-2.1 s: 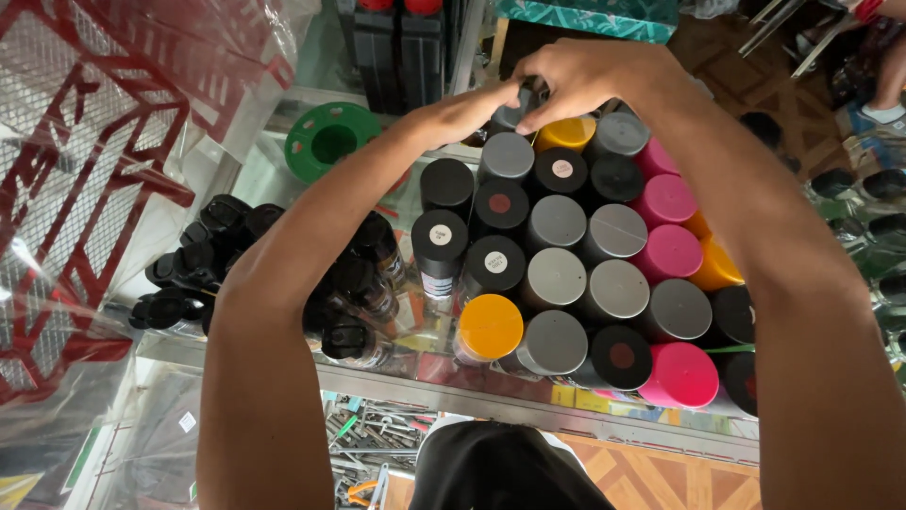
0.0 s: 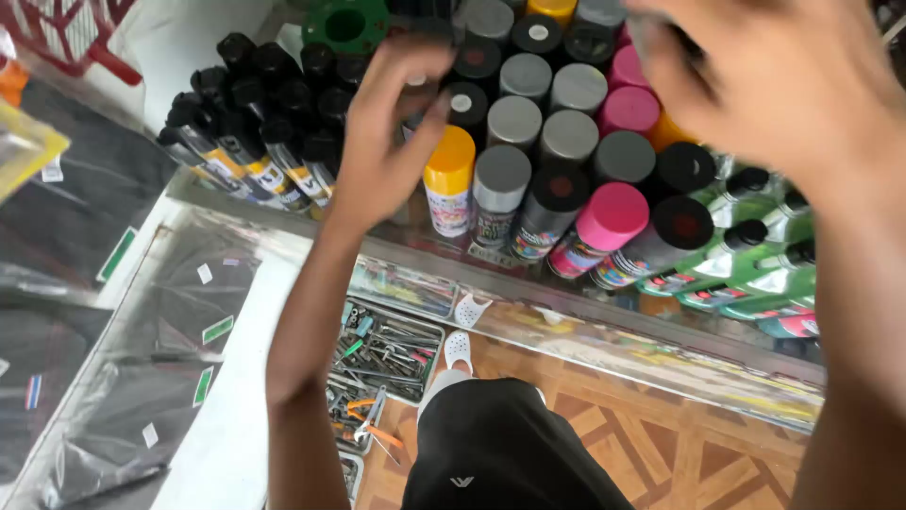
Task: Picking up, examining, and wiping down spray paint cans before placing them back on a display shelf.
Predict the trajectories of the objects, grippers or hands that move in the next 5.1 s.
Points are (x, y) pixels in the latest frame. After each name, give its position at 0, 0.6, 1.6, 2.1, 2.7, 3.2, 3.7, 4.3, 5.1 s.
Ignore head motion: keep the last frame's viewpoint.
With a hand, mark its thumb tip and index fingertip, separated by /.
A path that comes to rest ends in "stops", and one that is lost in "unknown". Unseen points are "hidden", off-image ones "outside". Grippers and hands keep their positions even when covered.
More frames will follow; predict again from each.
white spray can with yellow cap: (449, 181) (449, 181) (449, 181) (456, 176) (436, 268) (476, 303) (505, 309) (536, 328) (517, 319)
dark wiping cloth: hidden (638, 362) (493, 399) (496, 365) (469, 314) (488, 360) (522, 368) (561, 377) (534, 390)
left hand: (442, 110)/(451, 66) (527, 295)/(541, 277) (418, 158)/(412, 75) (476, 223)/(441, 172) (445, 302)/(434, 268) (481, 342)/(469, 297) (493, 328)/(486, 294) (552, 367)/(533, 309) (523, 339)/(502, 293)

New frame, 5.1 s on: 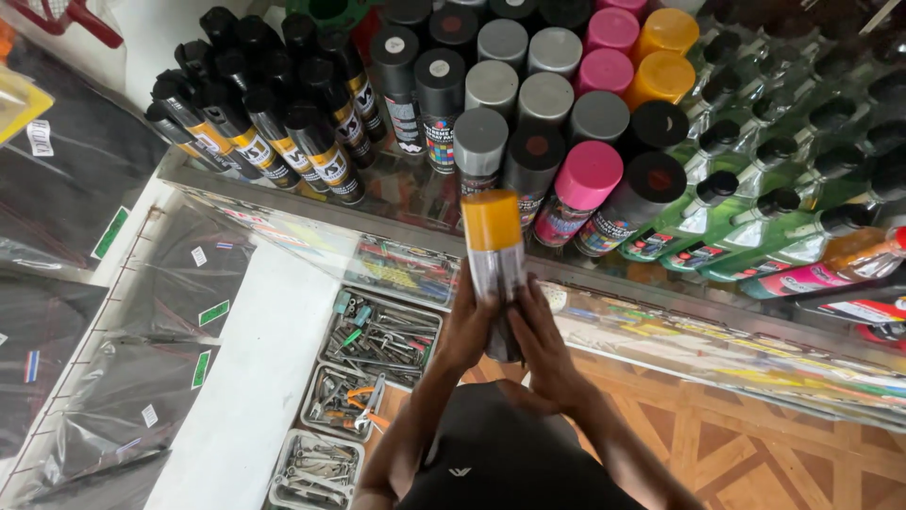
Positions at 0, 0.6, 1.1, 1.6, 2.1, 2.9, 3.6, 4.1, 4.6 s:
white spray can with yellow cap: (497, 266) (511, 280) (522, 282) (484, 278) (482, 292) (470, 283) (491, 268) (500, 281) (476, 274)
dark wiping cloth: (512, 329) (537, 314) (551, 309) (531, 333) (533, 351) (515, 355) (511, 316) (528, 289) (530, 344)
left hand: (503, 285)/(485, 247) (520, 300)/(506, 263) (517, 301)/(505, 265) (504, 301)/(487, 275) (512, 325)/(495, 280) (499, 310)/(484, 270) (505, 289)/(489, 259) (528, 299)/(507, 269) (506, 295)/(473, 263)
right hand: (495, 376)/(510, 300) (515, 352)/(546, 271) (521, 349)/(552, 268) (520, 373)/(526, 300) (554, 332)/(513, 321) (513, 355)/(509, 337) (501, 344)/(514, 273) (504, 336)/(529, 253) (544, 346)/(524, 324)

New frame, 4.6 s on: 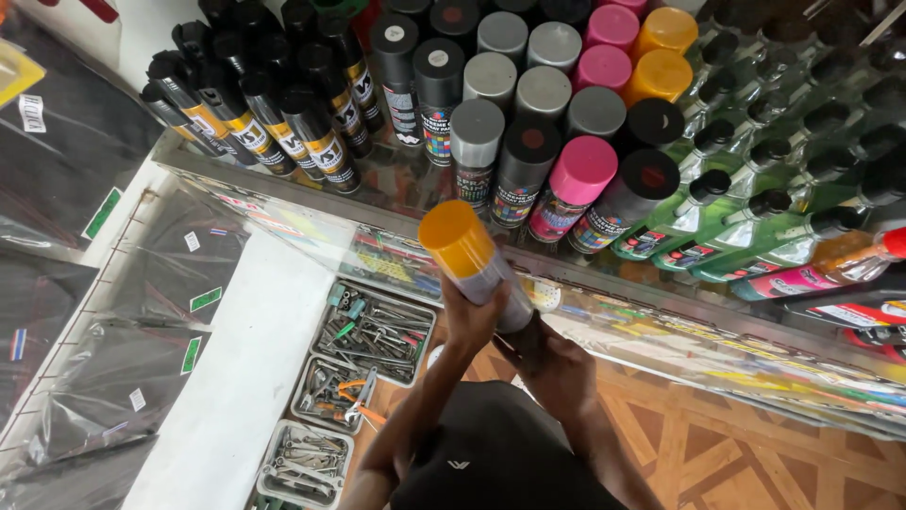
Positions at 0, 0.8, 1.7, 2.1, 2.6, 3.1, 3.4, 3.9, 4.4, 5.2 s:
white spray can with yellow cap: (476, 268) (516, 302) (488, 324) (464, 287) (466, 263) (433, 236) (400, 188) (398, 133) (411, 140) (416, 130)
dark wiping cloth: (525, 340) (541, 243) (544, 293) (498, 292) (512, 322) (499, 300) (485, 275) (520, 138) (447, 92) (448, 88)
left hand: (505, 290)/(473, 257) (540, 330)/(501, 266) (508, 365)/(478, 297) (502, 308)/(457, 253) (494, 293)/(475, 249) (506, 268)/(430, 225) (459, 230)/(416, 184) (431, 191)/(415, 138) (436, 200)/(430, 137) (447, 194)/(424, 143)
right hand: (540, 343)/(521, 320) (522, 269)/(538, 221) (521, 309)/(525, 265) (488, 324)/(503, 263) (466, 343)/(502, 284) (456, 319)/(508, 279) (460, 296)/(476, 271) (492, 148)/(504, 128) (447, 134)/(423, 83) (440, 130)/(469, 88)

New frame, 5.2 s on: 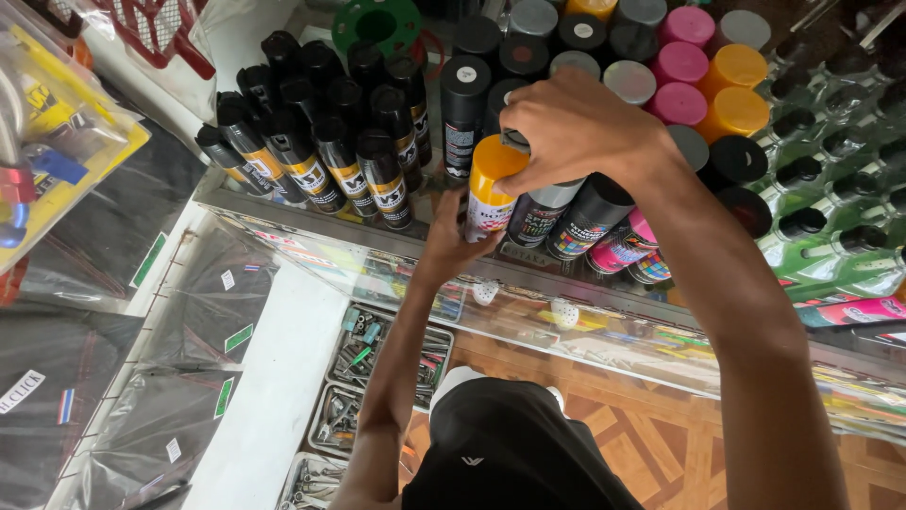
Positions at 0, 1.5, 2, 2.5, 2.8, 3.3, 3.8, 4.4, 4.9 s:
black spray can with white cap sticker: (501, 105) (509, 95) (522, 84) (544, 65) (509, 189) (489, 258) (507, 283) (561, 347) (602, 385)
dark wiping cloth: (515, 139) (524, 71) (554, 77) (603, 86) (653, 96) (512, 300) (522, 355) (595, 423) (649, 470)
left hand: (498, 236)/(474, 186) (500, 220)/(476, 174) (498, 223)/(459, 170) (557, 144)/outside (528, 258)/(500, 183) (511, 317)/(499, 274) (498, 328)/(492, 291) (558, 344)/(545, 329) (587, 394)/(570, 356)
right hand: (508, 182)/(536, 138) (539, 114)/(506, 61) unknown

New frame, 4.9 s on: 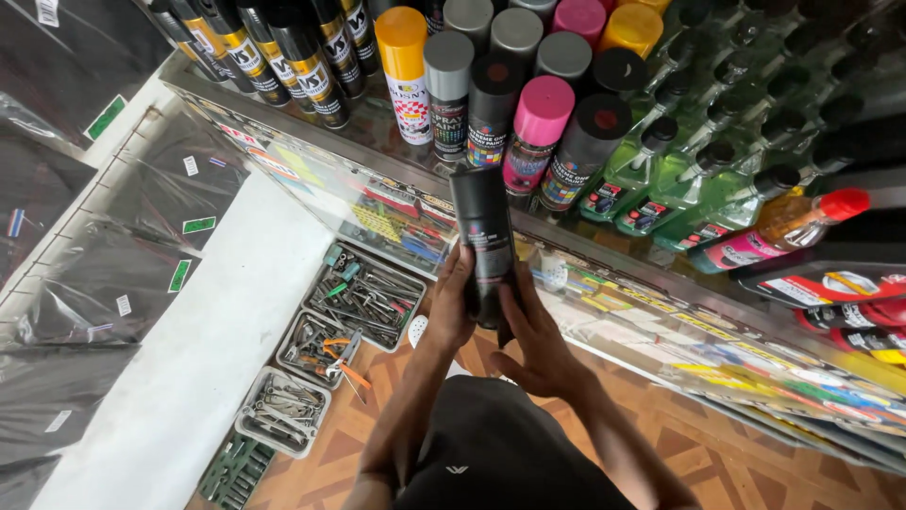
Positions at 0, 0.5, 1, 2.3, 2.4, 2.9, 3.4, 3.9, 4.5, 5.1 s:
black spray can with white cap sticker: (486, 244) (512, 252) (487, 237) (485, 227) (490, 227) (511, 222) (484, 218) (484, 224) (493, 211) (492, 218)
dark wiping cloth: (507, 315) (524, 315) (505, 272) (502, 233) (503, 229) (513, 233) (490, 263) (487, 268) (478, 248) (494, 256)
left hand: (470, 248)/(472, 228) (501, 264)/(499, 236) (475, 253)/(475, 215) (478, 240)/(479, 210) (481, 241)/(484, 212) (500, 247)/(500, 211) (475, 234)/(477, 200) (477, 241)/(471, 207) (484, 251)/(474, 201) (494, 248)/(492, 208)
right hand: (490, 358)/(499, 288) (537, 315)/(530, 279) (514, 276)/(516, 232) (502, 244)/(514, 200) (504, 235)/(505, 196) (518, 235)/(543, 187) (505, 257)/(511, 207) (482, 284)/(522, 233) (464, 256)/(507, 197) (480, 272)/(512, 203)

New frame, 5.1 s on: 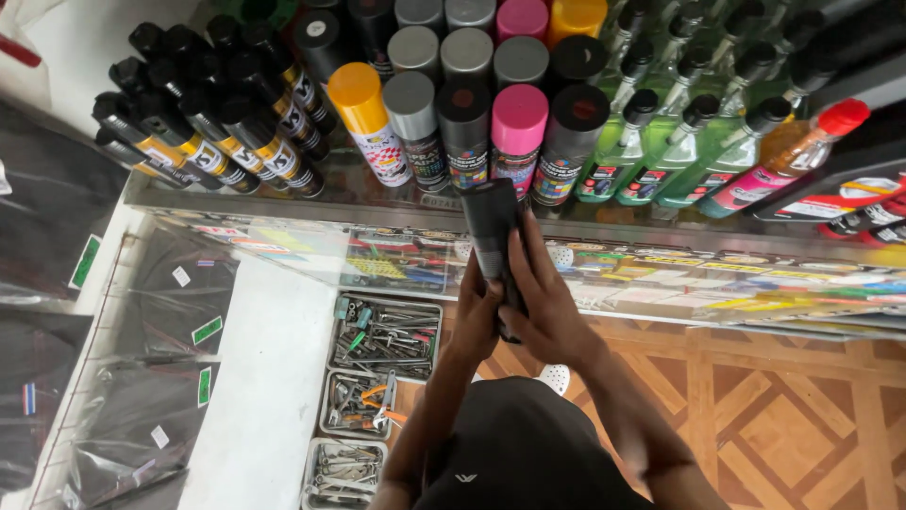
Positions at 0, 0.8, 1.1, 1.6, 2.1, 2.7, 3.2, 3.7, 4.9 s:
black spray can with white cap sticker: (494, 251) (514, 262) (482, 259) (469, 254) (469, 259) (468, 257) (484, 271) (517, 283) (533, 305)
dark wiping cloth: (511, 290) (515, 251) (532, 319) (498, 289) (545, 287) (553, 296) (560, 308) (554, 257) (495, 265)
left hand: (506, 278)/(488, 236) (491, 262)/(513, 244) (492, 264)/(490, 255) (476, 255)/(470, 244) (507, 271)/(484, 255) (503, 262)/(481, 246) (522, 282)/(495, 255) (542, 312)/(518, 269) (550, 346)/(539, 300)
right hand: (502, 309)/(512, 234) (510, 280)/(524, 198) (514, 348)/(520, 271) (490, 318)/(494, 240) (557, 303)/(541, 298) (538, 313)/(538, 297) (543, 315)/(539, 299) (536, 308)/(546, 230) (543, 317)/(530, 244)

